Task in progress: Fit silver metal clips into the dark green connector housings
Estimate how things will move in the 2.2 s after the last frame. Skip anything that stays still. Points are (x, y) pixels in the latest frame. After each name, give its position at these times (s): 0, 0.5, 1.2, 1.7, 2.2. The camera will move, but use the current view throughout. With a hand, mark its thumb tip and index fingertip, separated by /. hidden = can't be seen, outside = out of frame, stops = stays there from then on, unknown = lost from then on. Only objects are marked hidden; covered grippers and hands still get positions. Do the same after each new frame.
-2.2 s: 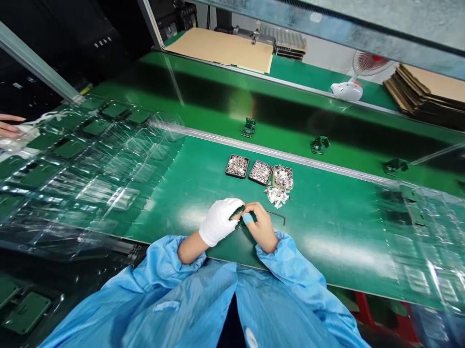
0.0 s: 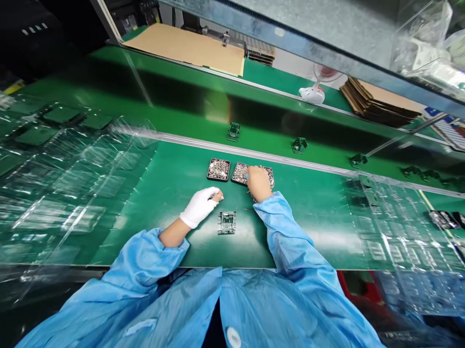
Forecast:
left hand: (220, 195)/(220, 199) (229, 206)/(227, 210) unknown
right hand: (251, 175)/(246, 175) (230, 207)/(230, 208) (222, 215)/(221, 209) (233, 225)/(233, 218) (237, 214)/(238, 214)

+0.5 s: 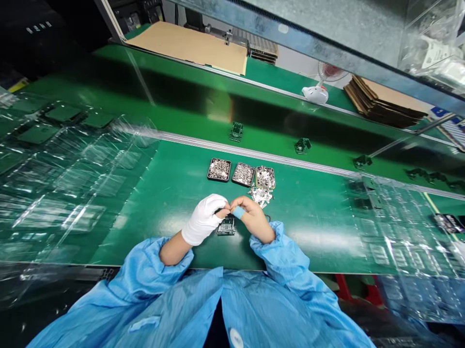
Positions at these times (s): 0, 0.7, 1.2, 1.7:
right hand: (230, 209)/(230, 209) (222, 216)/(221, 210) (233, 227)/(233, 220) (237, 215)/(238, 215)

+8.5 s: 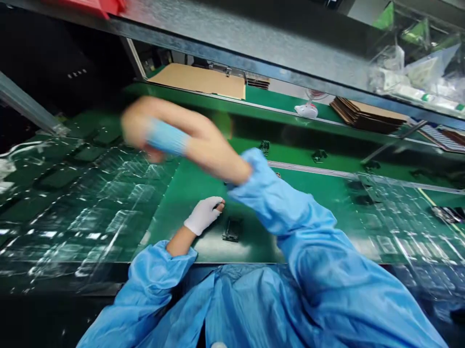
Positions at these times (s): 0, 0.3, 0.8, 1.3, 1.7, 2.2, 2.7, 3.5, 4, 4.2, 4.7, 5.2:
dark green connector housing: (232, 230) (232, 230) (236, 224) (229, 224) (230, 226) (230, 228) (230, 227) (248, 225) (251, 234) (253, 227) stops
black L-shaped hex key: hidden (265, 211) (250, 210) (250, 216) (243, 218) (244, 217) (247, 213) (265, 202) stops
left hand: (224, 204)/(222, 200) (228, 232)/(220, 210) (234, 229)/(235, 216) (234, 232)/(226, 212) (233, 233)/(226, 218) (231, 234)/(225, 221) (232, 232)/(225, 219) (244, 233)/(243, 217) (247, 242)/(247, 224) (249, 237)/(246, 216) (253, 213)/(248, 217) (247, 219)/(249, 218)
right hand: (156, 118)/(146, 142) (271, 216)/(267, 210) (255, 210)/(250, 211) (253, 218)/(248, 219) (248, 225)/(242, 223) (249, 224)/(244, 225) (250, 221)/(244, 220) (279, 203)/(273, 204) (279, 207)/(274, 208) (277, 207)/(275, 207) (256, 212)/(255, 212) (254, 221)/(251, 221)

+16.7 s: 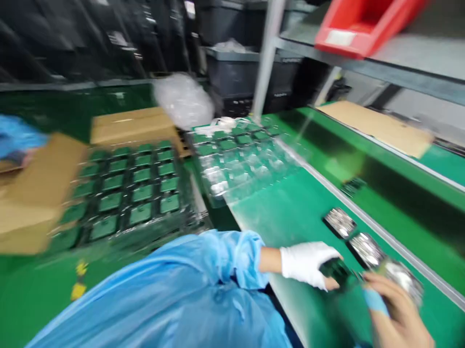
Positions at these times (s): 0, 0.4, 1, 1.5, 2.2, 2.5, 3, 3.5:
dark green connector housing: (339, 273) (330, 275) (329, 279) (326, 279) (330, 278) (328, 278) (329, 283) (317, 273)
left hand: (338, 292)/(343, 269) (327, 280)/(334, 262) (327, 288)/(337, 270) (325, 286)/(337, 272) (332, 277)/(338, 275) (330, 277)/(339, 275) (328, 280)/(334, 273) (317, 278)/(322, 256)
right hand: (360, 290)/(358, 287) (345, 287)/(343, 288) (345, 290)/(341, 287) (342, 288)/(340, 286) (341, 289)/(341, 288) (342, 290)/(341, 289) (339, 286)/(336, 284) (355, 241)/(346, 234)

